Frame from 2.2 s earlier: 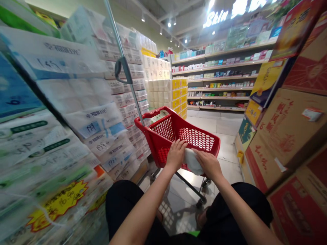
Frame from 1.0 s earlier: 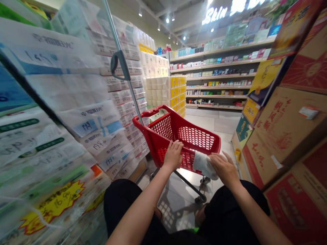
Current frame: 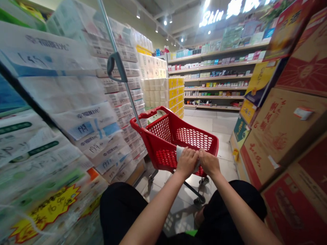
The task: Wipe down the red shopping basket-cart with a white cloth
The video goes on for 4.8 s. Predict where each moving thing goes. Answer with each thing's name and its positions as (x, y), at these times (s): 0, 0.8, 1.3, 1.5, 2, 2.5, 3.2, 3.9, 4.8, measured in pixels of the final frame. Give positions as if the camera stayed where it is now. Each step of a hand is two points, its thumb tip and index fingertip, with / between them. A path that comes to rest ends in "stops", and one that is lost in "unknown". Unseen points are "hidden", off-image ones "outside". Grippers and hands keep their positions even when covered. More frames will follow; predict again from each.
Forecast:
white cloth: (183, 155) (159, 139) (191, 158) (184, 155) (187, 159) (172, 151) (175, 149) (161, 143) (158, 144)
left hand: (198, 159)/(200, 153) (160, 142)/(164, 137) (198, 159)/(201, 152) (182, 154)/(188, 147) (190, 156)/(192, 152) (172, 147)/(176, 144) (174, 146)/(177, 142) (161, 145)/(166, 138) (155, 143)/(161, 138)
right hand: (200, 152)/(201, 155) (201, 152)/(203, 154) (201, 153)/(203, 156) (201, 153)/(205, 157) (193, 154)/(197, 158) (195, 153)/(199, 157) (195, 151)/(196, 150) (194, 150)/(198, 154) (198, 152)/(200, 153)

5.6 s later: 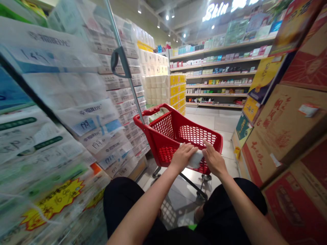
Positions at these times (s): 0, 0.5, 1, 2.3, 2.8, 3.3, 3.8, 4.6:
white cloth: (194, 158) (175, 148) (195, 163) (174, 155) (187, 168) (181, 164) (182, 168) (209, 157)
left hand: (193, 155)/(199, 149) (174, 146)/(178, 142) (196, 162)/(200, 157) (174, 153)/(179, 148) (191, 169)/(190, 166) (200, 166)/(195, 166) (181, 143)/(182, 145) (181, 147)/(179, 153)
right hand: (205, 150)/(203, 142) (208, 152)/(206, 155) (203, 154)/(203, 158) (197, 163)/(196, 163) (205, 157)/(202, 156) (207, 157)/(206, 157) (181, 160)/(181, 154) (211, 153)/(209, 151)

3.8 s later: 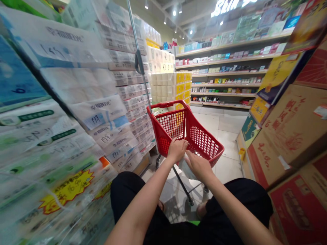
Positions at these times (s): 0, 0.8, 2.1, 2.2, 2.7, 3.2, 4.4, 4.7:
red shopping basket-cart: (183, 135) (182, 135) (183, 135) (184, 135) (184, 136) (181, 135) (187, 135) (190, 135)
white cloth: (188, 165) (214, 156) (190, 167) (192, 165) (215, 161) (209, 154) (211, 145) (189, 142)
left hand: (187, 141)/(188, 143) (187, 144)/(185, 150) (187, 144)/(186, 149) (188, 144)/(187, 149) (182, 141)/(185, 137) (182, 140)/(184, 137) (171, 133)/(175, 130) (173, 134)/(179, 129)
right hand: (187, 157)/(187, 151) (217, 152)/(215, 150) (194, 166)/(191, 159) (193, 165)/(191, 159) (217, 159)/(215, 156) (209, 151)/(210, 152) (213, 143)/(212, 139) (189, 140)/(187, 132)

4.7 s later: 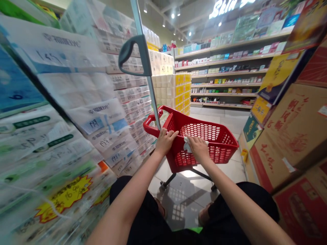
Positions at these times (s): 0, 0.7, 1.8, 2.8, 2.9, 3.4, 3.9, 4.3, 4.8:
white cloth: (189, 145) (195, 147) (182, 146) (184, 146) (183, 146) (178, 144) (167, 138) (155, 132) (162, 133)
left hand: (173, 137)/(179, 132) (175, 139)/(181, 130) (180, 142)/(182, 133) (176, 142)/(180, 137) (175, 141)/(180, 136) (193, 143)/(191, 141) (168, 144)/(177, 136) (151, 145)/(158, 137) (163, 143)/(169, 136)
right hand: (189, 143)/(187, 135) (194, 144)/(192, 138) (184, 149)/(181, 135) (200, 143)/(200, 141) (201, 143)/(201, 142) (195, 149)/(197, 144) (196, 150)/(196, 142) (195, 150)/(195, 142) (192, 152)/(194, 144)

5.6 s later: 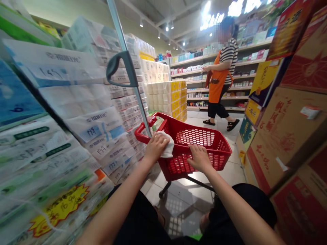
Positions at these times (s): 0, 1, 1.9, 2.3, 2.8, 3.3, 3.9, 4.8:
red shopping basket-cart: (182, 146) (182, 146) (181, 145) (180, 145) (181, 146) (182, 147) (179, 145) (171, 145)
white cloth: (166, 145) (183, 156) (204, 159) (182, 157) (217, 159) (185, 159) (215, 163) (208, 172)
left hand: (167, 145)/(171, 141) (178, 145)/(177, 142) (181, 149)/(178, 137) (177, 148)/(177, 136) (181, 152)/(177, 148) (180, 152)/(177, 149) (179, 151)/(174, 147) (183, 158)/(183, 155)
right hand: (189, 158)/(189, 147) (184, 148)/(184, 140) (199, 151)/(206, 151) (179, 150)/(179, 144) (217, 152)/(217, 152) (184, 154)/(188, 147) (218, 158)/(220, 158) (213, 167)/(209, 163)

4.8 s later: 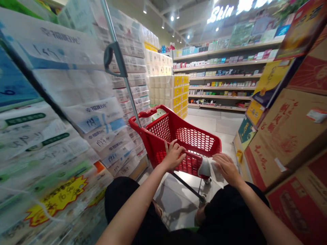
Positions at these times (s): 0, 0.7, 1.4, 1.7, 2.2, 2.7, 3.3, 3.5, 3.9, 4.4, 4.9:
red shopping basket-cart: (174, 140) (174, 140) (172, 140) (172, 141) (173, 141) (178, 140) (180, 141) (182, 140) (182, 139) stops
white cloth: (209, 169) (205, 169) (209, 162) (199, 164) (213, 160) (201, 171) (202, 173) (200, 173) (215, 158) (193, 173) (208, 161)
left hand: (185, 154)/(186, 151) (188, 157)/(187, 151) (187, 156)/(184, 150) (187, 156)/(184, 151) (192, 161)/(186, 153) (181, 149)/(177, 149) (190, 156)/(190, 157) (189, 156)/(189, 158) (186, 153)/(188, 155) (190, 155)/(189, 152) (184, 158)/(189, 156)
right hand: (216, 164)/(211, 160) (210, 163)/(208, 162) (212, 155)/(210, 157) (203, 157)/(203, 162) (218, 156)/(214, 155) (203, 164)/(205, 168) (203, 165)/(205, 171) (203, 166)/(204, 170) (221, 156)/(216, 152) (191, 166)/(190, 164) (213, 157)/(207, 154)

